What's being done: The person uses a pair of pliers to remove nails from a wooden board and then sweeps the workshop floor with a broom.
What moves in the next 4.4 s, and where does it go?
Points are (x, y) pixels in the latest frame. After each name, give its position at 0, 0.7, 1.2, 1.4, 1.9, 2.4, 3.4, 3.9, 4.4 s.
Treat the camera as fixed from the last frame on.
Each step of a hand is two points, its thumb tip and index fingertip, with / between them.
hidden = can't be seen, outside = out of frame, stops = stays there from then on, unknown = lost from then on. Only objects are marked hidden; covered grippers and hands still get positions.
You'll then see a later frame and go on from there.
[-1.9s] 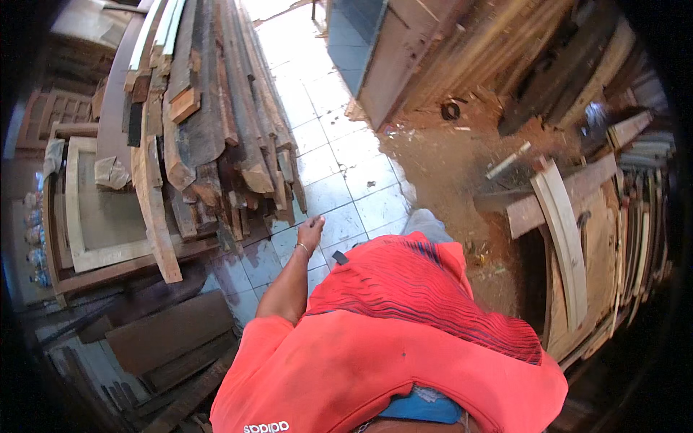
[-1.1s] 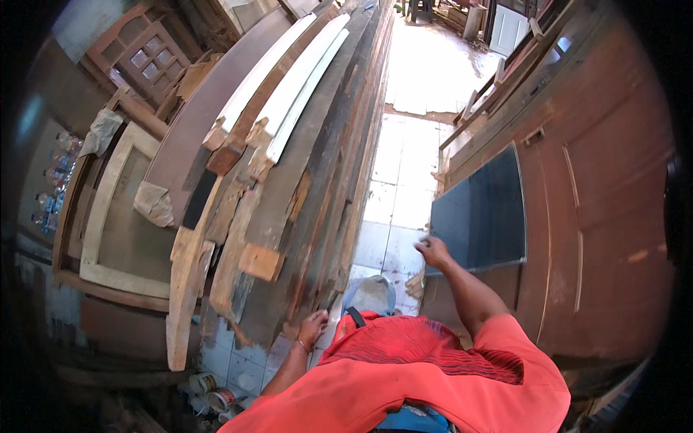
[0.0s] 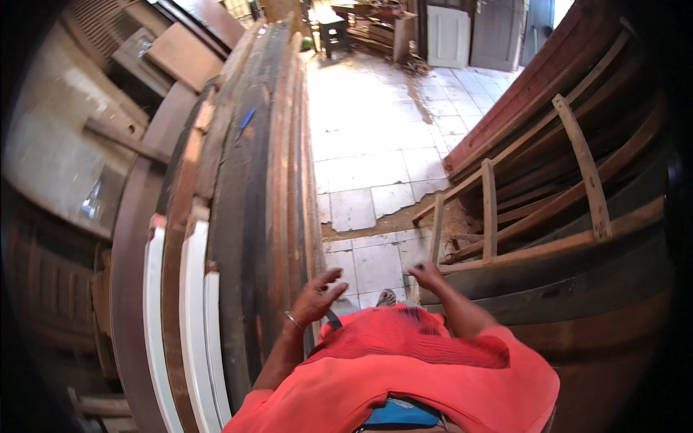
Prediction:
left hand: (345, 287)/(340, 273) (355, 95)/(352, 95) (373, 82)/(370, 85) (351, 99)/(349, 106) (406, 71)/(403, 74) (466, 52)/(464, 55) (543, 72)/(541, 74) (557, 83)/(555, 84) (573, 92)/(572, 93)
right hand: (409, 270)/(414, 270) (451, 197)/(457, 202) (441, 168)/(443, 171) (453, 100)/(456, 108) (477, 109)/(477, 113) (489, 110)/(488, 115) (554, 118)/(552, 120) (584, 121)/(584, 125) (595, 127)/(594, 130)

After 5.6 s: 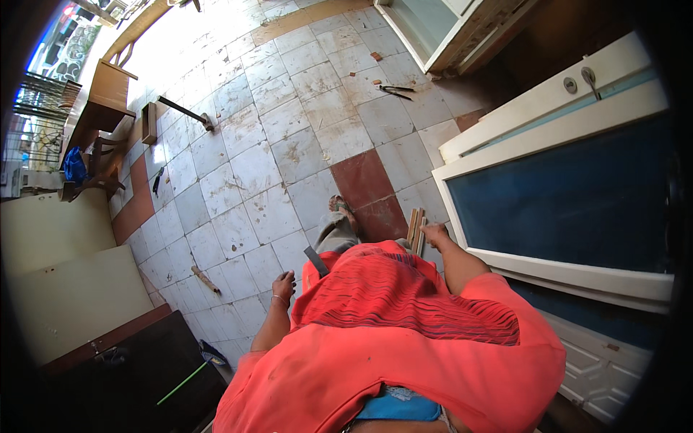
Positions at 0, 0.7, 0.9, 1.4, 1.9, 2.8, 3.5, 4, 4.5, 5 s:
black long-handled pliers: (395, 91) (395, 91) (395, 91) (382, 101) (391, 101) (410, 354) outside outside outside hidden
left hand: (289, 272)/(288, 272) (308, 162)/(302, 172) (327, 146)/(322, 156) (320, 157)/(316, 169) (292, 136)/(289, 145) (340, 195)/(339, 192) (417, 313)/(412, 304) (447, 411)/(448, 406) (439, 412)/(440, 404) outside
right hand: (418, 227)/(420, 227) (401, 121)/(408, 123) (391, 105)/(396, 101) (387, 106)/(389, 107) (393, 110)/(396, 110) (391, 356)/(399, 355) outside outside outside outside

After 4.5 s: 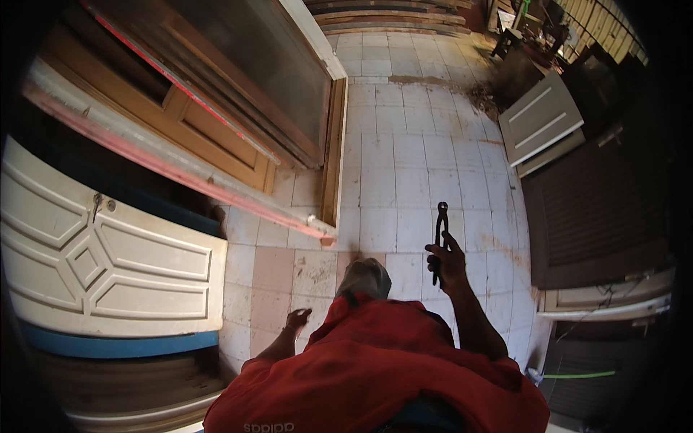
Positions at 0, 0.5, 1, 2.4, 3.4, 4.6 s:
black long-handled pliers: (441, 236) hidden hidden (369, 9) (266, 3) (196, 29)
left hand: (309, 308)/(307, 309) (312, 161)/(310, 165) (330, 114)/(329, 120) (320, 35)/(318, 39) (255, 22)/(255, 27) (187, 40)/(187, 44)
right hand: (436, 248)/(444, 235) (448, 228)/(448, 231) (441, 143)/(441, 145) (372, 13)/(373, 15) (273, 6)/(271, 8) (200, 31)/(200, 32)

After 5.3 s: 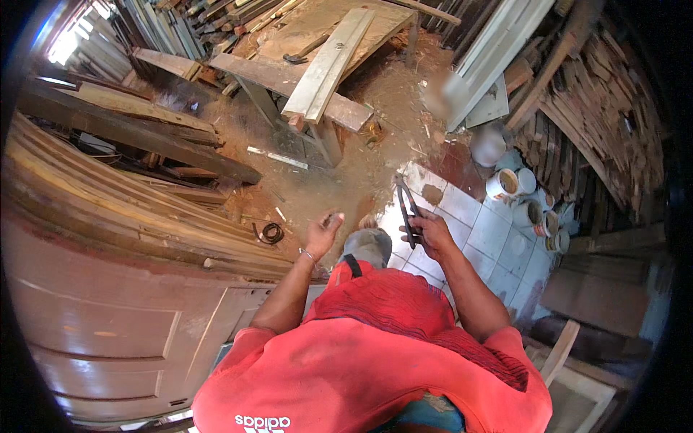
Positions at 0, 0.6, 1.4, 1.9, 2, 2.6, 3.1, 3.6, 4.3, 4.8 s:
black long-handled pliers: (407, 210) (387, 93) (360, 42) (362, 67) (360, 66) (361, 53) (362, 67) (359, 59) (361, 74) (361, 58)
left hand: (343, 218)/(338, 214) (342, 71)/(339, 67) (333, 57)/(319, 56) stops
right hand: (412, 221)/(408, 209) (396, 96)/(390, 93) (365, 39)/(364, 46) (368, 73)/(374, 81) (365, 75)/(372, 80) (361, 54)/(366, 64) (367, 73)/(369, 78) (364, 63)/(367, 69) (363, 82)/(367, 87) (365, 62)/(365, 63)

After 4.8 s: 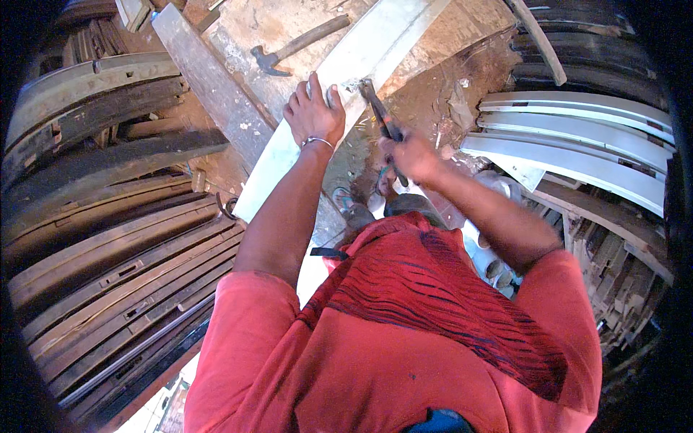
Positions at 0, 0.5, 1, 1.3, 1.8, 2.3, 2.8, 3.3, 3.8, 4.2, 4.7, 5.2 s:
black long-handled pliers: (383, 120) (400, 115) (384, 122) (376, 129) (429, 111) (406, 78) (399, 67) (400, 66) (398, 63) (410, 65) (404, 78) (419, 79)
small metal latch piece: (353, 87) (353, 87) (353, 87) (353, 87) (353, 87) (353, 87) (353, 87) (353, 87) (353, 87) (353, 87) (353, 87) (313, 75)
left hand: (335, 90)/(313, 74) (337, 90)/(315, 75) (336, 92)/(315, 75) (334, 92)/(315, 77) (349, 90)/(315, 72) (352, 96)/(313, 77) (354, 93)/(316, 73) (358, 93)/(319, 72) (354, 90)/(318, 74) (353, 91)/(323, 73) (345, 96)/(339, 84) (309, 90)/(312, 85)
right hand: (385, 143)/(388, 127) (398, 128)/(402, 124) (373, 148)/(378, 149) (364, 154)/(371, 144) (435, 136)/(429, 120) (434, 88)/(427, 80) (419, 77)/(428, 69) (414, 80)/(410, 73) (409, 76)/(406, 67) (429, 80)/(415, 65) (427, 95)/(409, 74) (434, 98)/(425, 81)

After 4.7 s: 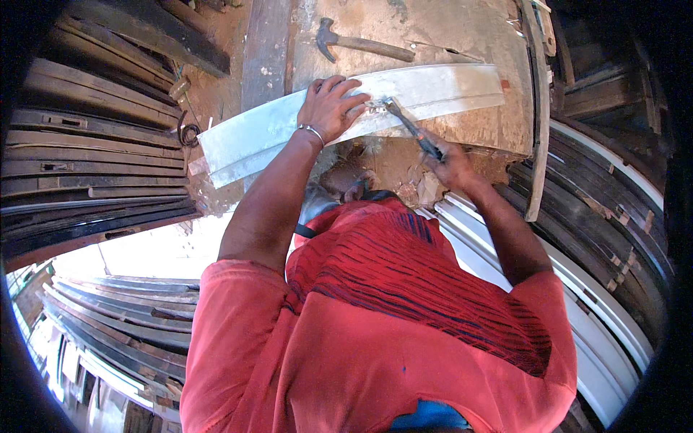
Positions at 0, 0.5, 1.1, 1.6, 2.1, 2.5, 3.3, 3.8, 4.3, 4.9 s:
black long-handled pliers: (414, 130) (424, 140) (444, 78) stops
small metal latch piece: (375, 105) (361, 77) (431, 122) (442, 112) (453, 119) (525, 113) hidden hidden hidden hidden
left hand: (363, 110)/(366, 98) (346, 84)/(348, 82) (405, 126)/(408, 120) (430, 110)/(429, 111) (443, 110)/(440, 116) (501, 106)/(496, 109) (514, 101)/(514, 83) (509, 114)/(513, 88) (515, 112)/(516, 87) (523, 100)/(521, 81)
right hand: (424, 156)/(423, 131) (427, 162)/(430, 145) (446, 120)/(446, 101) (447, 102)/(446, 106) (457, 119)/(445, 117) (519, 119)/(512, 116) (508, 87)/(505, 82) (498, 82)/(494, 78) (500, 80)/(496, 76) (524, 110)/(522, 107)

